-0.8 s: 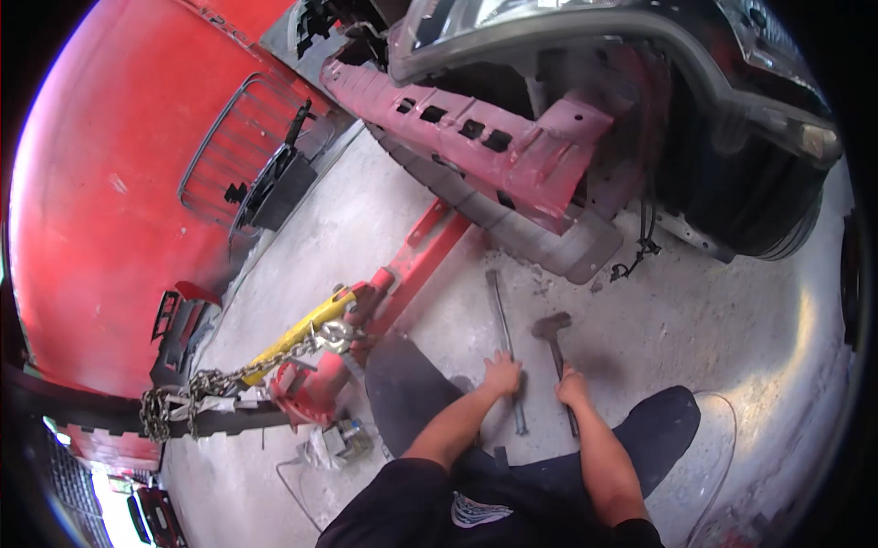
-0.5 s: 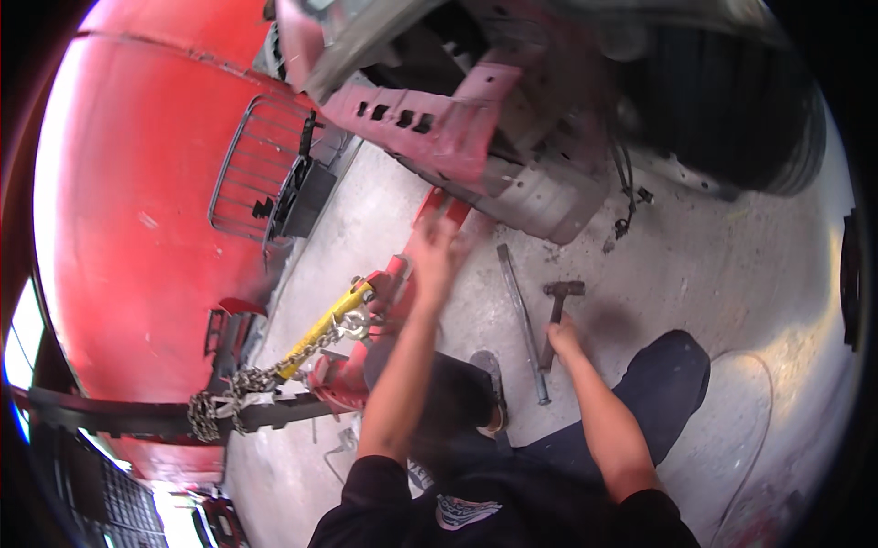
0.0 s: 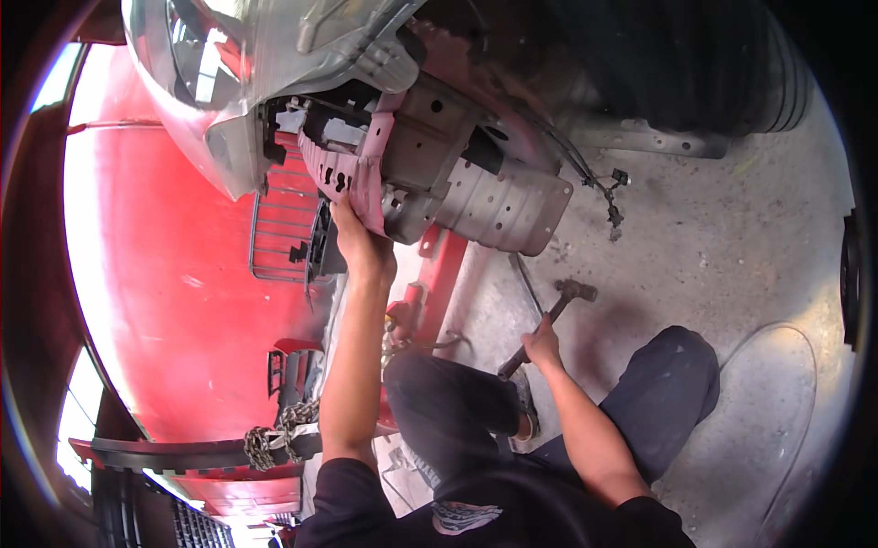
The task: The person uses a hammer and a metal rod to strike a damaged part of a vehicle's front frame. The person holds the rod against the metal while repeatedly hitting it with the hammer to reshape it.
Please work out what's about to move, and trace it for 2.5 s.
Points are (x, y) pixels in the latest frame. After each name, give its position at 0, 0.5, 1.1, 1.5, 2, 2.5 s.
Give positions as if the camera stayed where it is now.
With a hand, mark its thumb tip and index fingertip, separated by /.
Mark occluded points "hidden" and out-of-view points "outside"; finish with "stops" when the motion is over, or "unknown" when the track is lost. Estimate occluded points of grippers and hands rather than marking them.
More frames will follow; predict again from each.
small sledge hammer: (550, 319) (556, 325) (566, 313) (591, 310) stops
long metal rod: (534, 299) (534, 299) (534, 299) (534, 299) (552, 317) (552, 320)
left hand: (380, 203)/(346, 188) (340, 198)/(352, 190) (337, 196)/(359, 184) (337, 185)/(355, 172) (356, 174)/(373, 168) (348, 178)/(368, 161)
right hand: (527, 335)/(550, 310) (538, 341)/(559, 329) (557, 345)/(575, 316) (588, 325)/(596, 314) (542, 329)/(548, 316) (549, 328)/(550, 317)

